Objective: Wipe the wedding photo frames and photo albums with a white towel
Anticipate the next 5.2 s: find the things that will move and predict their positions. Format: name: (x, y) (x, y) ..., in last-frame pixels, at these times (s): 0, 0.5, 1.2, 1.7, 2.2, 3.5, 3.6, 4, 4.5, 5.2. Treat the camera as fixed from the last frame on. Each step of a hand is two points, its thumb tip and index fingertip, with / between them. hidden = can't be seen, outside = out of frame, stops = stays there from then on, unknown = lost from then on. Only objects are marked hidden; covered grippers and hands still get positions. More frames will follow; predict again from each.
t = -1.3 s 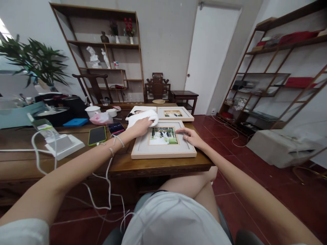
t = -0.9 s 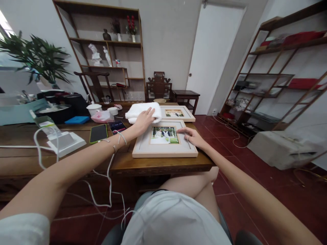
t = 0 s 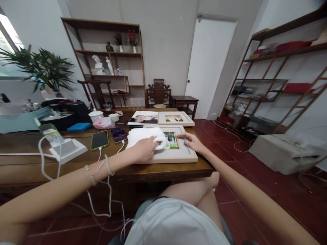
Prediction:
white towel: (146, 139) (152, 142) (155, 131) (157, 140) (159, 140) (166, 132) (167, 129) (169, 139) (153, 115) (146, 127)
left hand: (152, 149)/(159, 144) (157, 152)/(162, 154) (163, 141)/(167, 141) (166, 151)/(170, 148) (166, 151)/(169, 153) (170, 143)/(178, 140) (170, 138)/(179, 135) (176, 149)/(178, 152) (146, 122)/(152, 121) (150, 136)/(154, 135)
right hand: (187, 144)/(178, 138) (187, 144)/(178, 138) (187, 144)/(178, 137) (187, 143)/(178, 137) (187, 144)/(178, 138) (183, 139)/(181, 129) (184, 136)/(182, 127) (184, 135)/(182, 127) (186, 143)/(178, 141) (186, 142)/(179, 140)

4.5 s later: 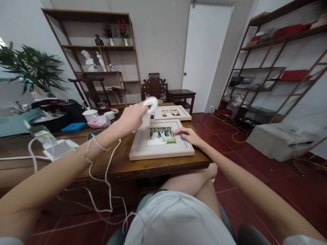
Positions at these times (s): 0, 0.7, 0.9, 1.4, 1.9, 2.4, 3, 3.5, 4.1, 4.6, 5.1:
white towel: (147, 110) (142, 123) (142, 129) (141, 131) (141, 130) (144, 126) (141, 139) (141, 123) (147, 144) (148, 125) (154, 141)
left hand: (140, 117)/(146, 116) (146, 131)/(151, 130) (146, 138)/(149, 140) (147, 140)/(152, 137) (145, 140)/(149, 142) (147, 135)/(153, 132) (143, 150)/(150, 149) (154, 131)/(154, 129) (161, 156)/(163, 156) (161, 132)/(162, 132) (168, 152)/(170, 150)

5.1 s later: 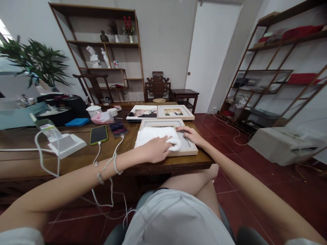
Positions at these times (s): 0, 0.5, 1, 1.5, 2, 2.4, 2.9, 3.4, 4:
white towel: (157, 139) (158, 128) (159, 130) (161, 135) (158, 126) (164, 141) (150, 139) (160, 107) (154, 119)
left hand: (171, 151)/(173, 149) (170, 138)/(170, 137) (174, 140)/(173, 138) (173, 142)/(173, 143) (171, 135)/(170, 133) (179, 150)/(178, 152) (158, 151)/(161, 153) (165, 114)/(168, 114) (155, 127)/(160, 128)

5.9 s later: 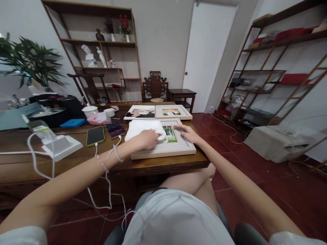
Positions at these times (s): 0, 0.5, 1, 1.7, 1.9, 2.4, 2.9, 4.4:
white towel: (146, 131) (149, 124) (153, 130) (145, 124) (146, 124) (150, 141) (149, 123) (153, 133)
left hand: (155, 140)/(156, 141) (155, 131)/(158, 130) (157, 139)/(163, 138) (148, 131)/(154, 130) (153, 132)/(157, 131) (157, 149)/(158, 149) (157, 132)/(160, 132) (155, 130)/(160, 130)

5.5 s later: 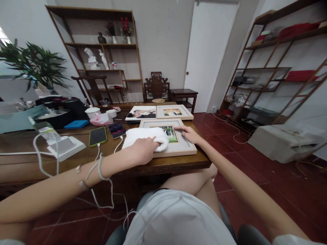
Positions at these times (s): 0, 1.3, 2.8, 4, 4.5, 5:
white towel: (146, 139) (152, 122) (155, 141) (162, 120) (155, 119) (154, 136)
left hand: (151, 150)/(156, 148) (156, 131)/(162, 128) (160, 151)/(168, 152) (166, 126)/(171, 125) (159, 127)/(161, 129) (163, 145)/(166, 145)

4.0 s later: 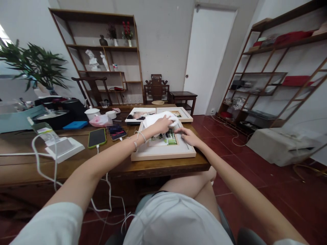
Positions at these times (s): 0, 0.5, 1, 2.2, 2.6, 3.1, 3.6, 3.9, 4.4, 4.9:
white towel: (161, 122) (155, 121) (154, 138) (143, 124) (140, 139) (144, 127) (143, 132) (142, 142) (146, 125) (153, 141)
left hand: (166, 128)/(171, 128) (158, 129)/(161, 131) (162, 147)/(166, 148) (147, 131)/(150, 131) (145, 150)/(148, 152) (148, 136)/(151, 135) (146, 141)/(150, 142) (145, 153)/(150, 154) (151, 133)/(155, 132) (157, 151)/(163, 150)

